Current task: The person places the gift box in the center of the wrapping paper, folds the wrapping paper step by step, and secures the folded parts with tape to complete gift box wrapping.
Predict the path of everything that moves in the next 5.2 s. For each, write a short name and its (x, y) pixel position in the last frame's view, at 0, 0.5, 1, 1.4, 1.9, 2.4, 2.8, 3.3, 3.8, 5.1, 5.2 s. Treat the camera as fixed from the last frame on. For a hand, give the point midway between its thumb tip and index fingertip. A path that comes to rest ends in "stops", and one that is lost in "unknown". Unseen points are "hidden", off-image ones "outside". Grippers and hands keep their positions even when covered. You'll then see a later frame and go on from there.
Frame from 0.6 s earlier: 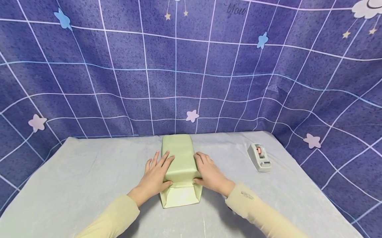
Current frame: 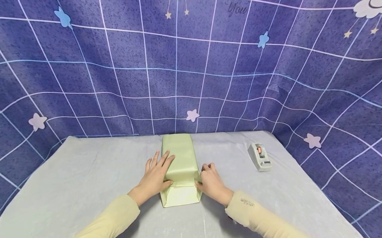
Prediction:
right hand: (195, 185) (197, 192) (196, 194) (198, 168) (190, 168) (186, 167) (186, 167) (187, 168) (185, 167) stops

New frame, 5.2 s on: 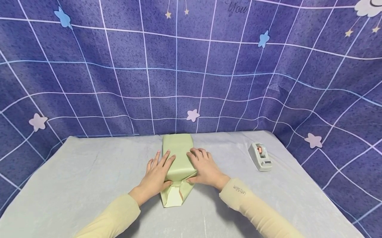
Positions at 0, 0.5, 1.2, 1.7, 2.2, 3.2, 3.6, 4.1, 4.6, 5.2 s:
right hand: (183, 167) (182, 168) (180, 169) (181, 168) (185, 167) (187, 166) (191, 165) (192, 179) stops

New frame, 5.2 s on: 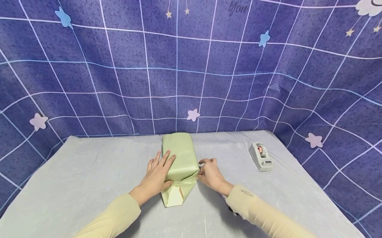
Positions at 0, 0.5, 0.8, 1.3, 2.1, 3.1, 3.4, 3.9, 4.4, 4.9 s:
right hand: (194, 179) (196, 171) (196, 170) (192, 165) (184, 167) (183, 166) unknown

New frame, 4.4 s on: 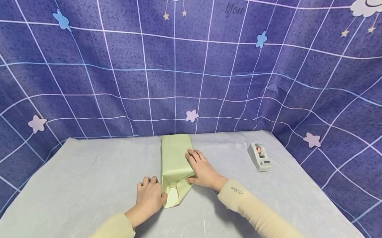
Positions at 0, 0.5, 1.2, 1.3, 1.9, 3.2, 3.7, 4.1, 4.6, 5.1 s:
left hand: (160, 198) (160, 193) (160, 172) (162, 172) (166, 169) (169, 168) (169, 171) (169, 183) (169, 199) (169, 202)

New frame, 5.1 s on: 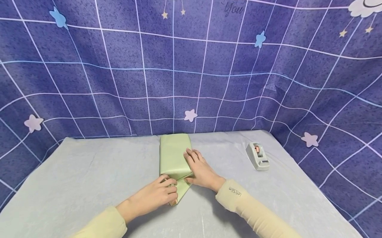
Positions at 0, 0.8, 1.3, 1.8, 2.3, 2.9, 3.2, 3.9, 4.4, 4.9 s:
left hand: (168, 201) (171, 200) (174, 197) (173, 183) (167, 185) (164, 186) (166, 183) (169, 165) (167, 165) (166, 170)

